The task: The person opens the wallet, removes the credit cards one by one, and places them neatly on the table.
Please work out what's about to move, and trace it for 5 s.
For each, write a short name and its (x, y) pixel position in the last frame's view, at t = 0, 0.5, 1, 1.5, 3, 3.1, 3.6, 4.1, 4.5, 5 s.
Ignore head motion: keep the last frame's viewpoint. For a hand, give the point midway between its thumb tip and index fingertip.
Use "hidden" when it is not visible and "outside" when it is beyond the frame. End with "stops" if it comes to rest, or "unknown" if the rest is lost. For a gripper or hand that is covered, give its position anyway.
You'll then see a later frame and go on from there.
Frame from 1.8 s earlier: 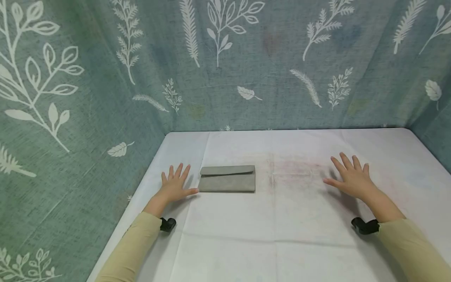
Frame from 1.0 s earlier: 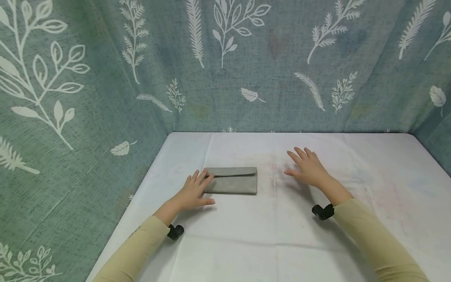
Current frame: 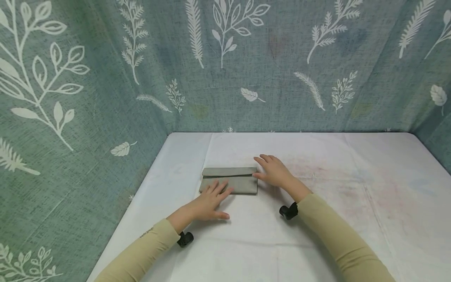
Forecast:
right hand: (245, 165) (242, 168) (233, 171) (224, 172) (223, 169) (223, 168) (238, 156) (242, 159) (242, 164) (245, 170)

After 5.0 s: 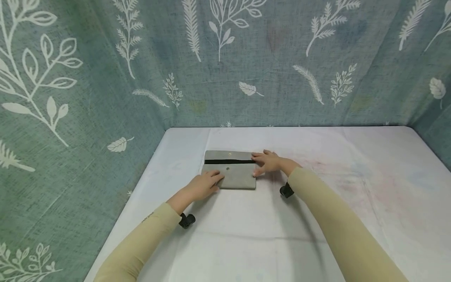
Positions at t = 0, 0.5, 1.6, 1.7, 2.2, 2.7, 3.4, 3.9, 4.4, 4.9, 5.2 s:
gray trifold wallet: (229, 172) (229, 171) (228, 172) (228, 172) (228, 173) (228, 175) (228, 180) stops
left hand: (214, 182) (204, 173) (194, 168) (193, 168) (189, 180) (188, 189) (190, 202) (192, 204) (192, 202) (193, 189) (193, 186)

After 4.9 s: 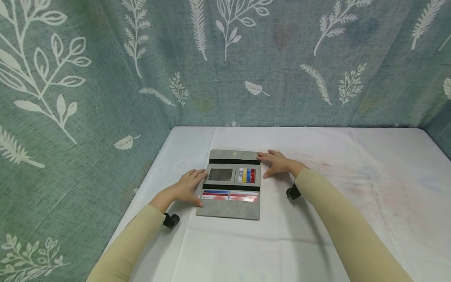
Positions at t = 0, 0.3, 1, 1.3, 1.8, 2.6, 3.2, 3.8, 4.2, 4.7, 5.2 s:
red VIP card: (253, 175) (253, 175) (253, 175) (253, 175) (254, 174) (253, 174) (255, 176) (258, 175) (261, 175) (262, 175) (267, 175)

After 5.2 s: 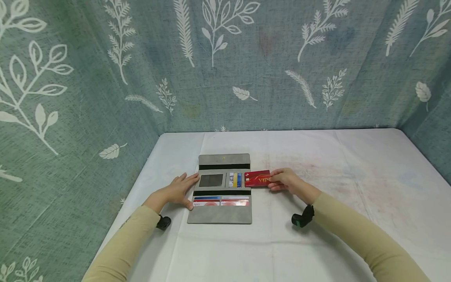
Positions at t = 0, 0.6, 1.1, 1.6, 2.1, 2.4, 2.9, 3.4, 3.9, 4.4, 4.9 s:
red VIP card: (257, 179) (267, 176) (278, 169) (287, 164) (293, 161) stops
right hand: (260, 176) (271, 174) (282, 168) (291, 164) (296, 161) (295, 160) (296, 161) (297, 163) (297, 162) (298, 160) (285, 158)

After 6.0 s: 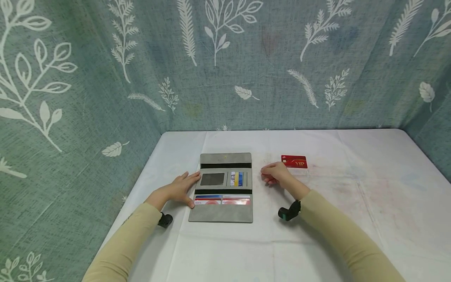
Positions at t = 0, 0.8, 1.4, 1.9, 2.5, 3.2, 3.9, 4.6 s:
right hand: (253, 171) (236, 177) (234, 178) stops

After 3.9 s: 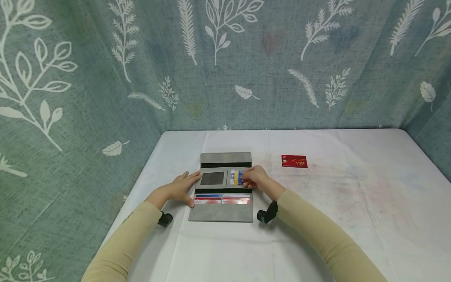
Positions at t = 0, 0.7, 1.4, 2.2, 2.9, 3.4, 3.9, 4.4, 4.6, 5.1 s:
blue VIP card: (240, 178) (241, 177) (243, 178) (249, 178) (253, 178) (256, 178) (260, 177) (265, 175) (269, 173) (284, 169)
right hand: (233, 175) (232, 178) (238, 177) (250, 177) (257, 177) (259, 177) (264, 176) (270, 175) (274, 173) (288, 168)

